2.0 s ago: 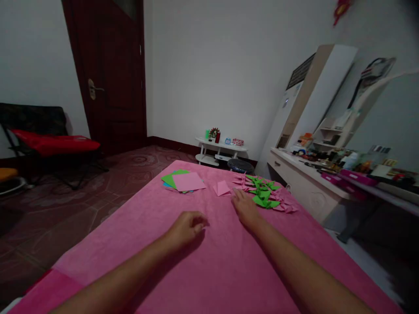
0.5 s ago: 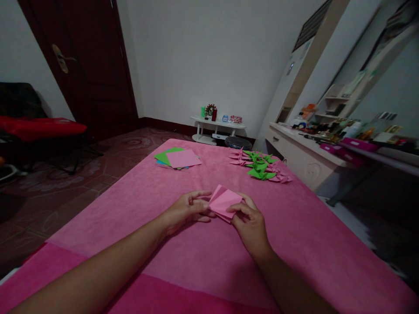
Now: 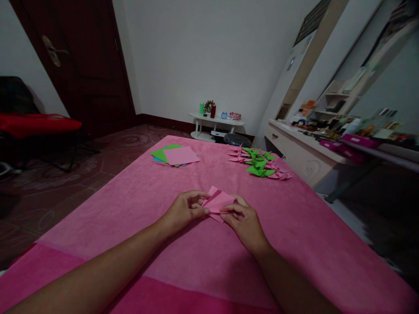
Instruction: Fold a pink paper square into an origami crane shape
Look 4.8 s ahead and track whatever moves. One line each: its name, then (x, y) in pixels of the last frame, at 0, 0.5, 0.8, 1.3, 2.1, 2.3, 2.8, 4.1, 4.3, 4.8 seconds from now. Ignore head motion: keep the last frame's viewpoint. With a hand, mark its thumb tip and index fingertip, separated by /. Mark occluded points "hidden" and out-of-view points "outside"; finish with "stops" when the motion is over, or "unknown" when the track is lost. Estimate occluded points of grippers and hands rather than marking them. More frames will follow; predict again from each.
partly folded pink paper square: (218, 203) (219, 207) (219, 210) (218, 210) (207, 234) (207, 229) (208, 228) (224, 208) (224, 211) (216, 195)
left hand: (212, 213)/(210, 199) (215, 217)/(211, 197) (214, 215)/(209, 193) (212, 204)/(206, 190) (210, 217)/(219, 198) (213, 212)/(216, 195) (216, 211)/(214, 210) (224, 214)/(208, 211) (226, 219)/(218, 217) (222, 210)/(220, 212)
right hand: (222, 214)/(220, 212) (223, 209)/(224, 213) (222, 211)/(229, 205) (220, 211)/(228, 200) (211, 224)/(213, 224) (211, 224)/(214, 224) (211, 224)/(214, 223) (223, 207)/(227, 198) (222, 207)/(226, 204) (227, 199)/(223, 205)

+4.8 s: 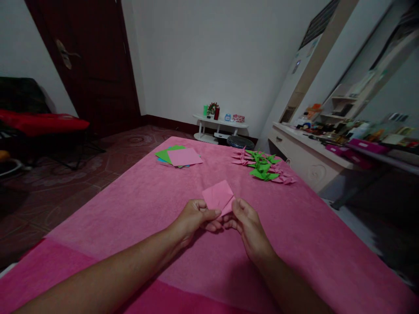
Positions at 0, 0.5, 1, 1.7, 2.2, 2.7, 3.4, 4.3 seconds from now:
partly folded pink paper square: (219, 197) (216, 194) (216, 202) (216, 194) (222, 209) (221, 204) (220, 213) (221, 208)
left hand: (225, 212)/(222, 215) (222, 204)/(219, 210) (208, 189)/(210, 208) (223, 205)/(216, 214) (233, 224)/(228, 230) (220, 201)/(221, 213) (227, 212)/(223, 211) (224, 219)/(223, 209)
right hand: (230, 202)/(226, 208) (217, 213)/(217, 223) (215, 217)/(213, 228) (217, 212)/(219, 222) (229, 205)/(229, 222) (241, 201)/(234, 198) (231, 208)/(235, 224) (233, 210)/(238, 193)

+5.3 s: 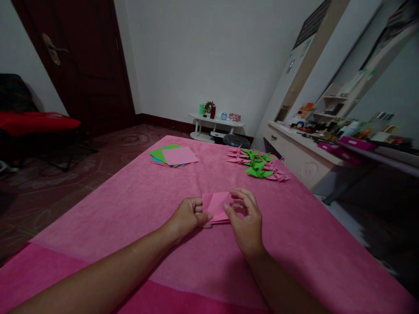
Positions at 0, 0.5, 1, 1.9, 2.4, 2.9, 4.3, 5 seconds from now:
partly folded pink paper square: (217, 208) (217, 207) (218, 209) (215, 205) (220, 208) (218, 197) (217, 207) (217, 208)
left hand: (220, 218)/(219, 207) (219, 217)/(219, 206) (219, 221)/(220, 210) (218, 216)/(215, 210) (219, 216)/(215, 210) (217, 211)/(215, 214) (212, 214)/(214, 200) (212, 216)/(213, 205)
right hand: (229, 204)/(230, 194) (229, 204)/(230, 195) (230, 202)/(231, 201) (227, 209)/(226, 199) (223, 206)/(222, 206) (220, 209)/(220, 209) (221, 215)/(215, 209) (219, 218)/(222, 217)

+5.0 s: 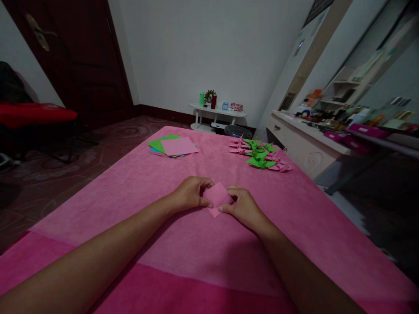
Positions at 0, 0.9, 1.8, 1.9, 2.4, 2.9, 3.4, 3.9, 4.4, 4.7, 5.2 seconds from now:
left hand: (213, 206)/(214, 195) (208, 206)/(213, 207) (206, 203)/(203, 204) (206, 204)/(203, 204) (212, 206)/(203, 204) (209, 208)/(204, 206) (213, 208)/(204, 209) (209, 207)/(210, 210) (210, 212)/(212, 215) (210, 212)/(216, 215) (209, 214)/(216, 216)
right hand: (220, 207)/(223, 206) (223, 207)/(219, 205) (226, 208)/(228, 209) (224, 207)/(230, 207) (225, 206)/(227, 205) (222, 210)/(225, 207) (218, 209)/(222, 206) (226, 209)/(221, 208) (228, 211)/(219, 214) stops

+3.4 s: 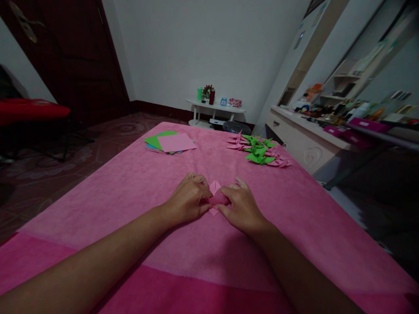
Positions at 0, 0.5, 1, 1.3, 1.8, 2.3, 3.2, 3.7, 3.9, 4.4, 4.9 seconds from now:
left hand: (211, 205)/(202, 206) (208, 204)/(208, 207) (208, 209)/(210, 212) (208, 209)/(214, 212) (207, 211)/(214, 213) (210, 213)/(213, 214) (212, 202)/(199, 202) (212, 200)/(202, 201) (211, 197)/(199, 201) (213, 207)/(202, 203) (214, 204)/(206, 203)
right hand: (217, 205)/(221, 203) (225, 206)/(219, 205) (226, 208)/(217, 211) (228, 209)/(218, 213) (228, 209)/(218, 213) (223, 210)/(218, 212) (218, 204)/(223, 208) (220, 201)/(229, 208) (220, 201)/(228, 209) (220, 200)/(228, 208) (218, 202)/(223, 206)

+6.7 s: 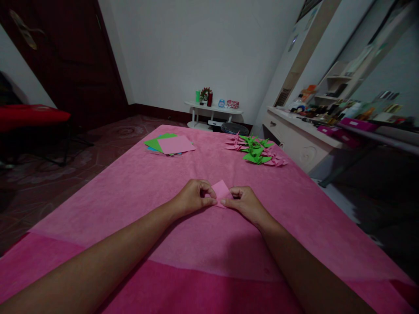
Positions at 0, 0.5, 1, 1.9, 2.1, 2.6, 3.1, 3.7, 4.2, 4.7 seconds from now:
left hand: (216, 202)/(215, 202) (213, 201)/(215, 204) (214, 202)/(215, 194) (218, 199)/(217, 192) (217, 197)/(215, 196) (217, 195)/(208, 199) (218, 201)/(213, 182) (215, 204)/(216, 185) (216, 205)/(218, 185) (217, 203)/(215, 200)
right hand: (221, 202)/(224, 203) (220, 202)/(221, 201) (220, 201)/(223, 205) (220, 197)/(221, 198) (221, 197)/(221, 200) (222, 197)/(220, 200) (219, 197)/(223, 187) (217, 199)/(223, 199) stops

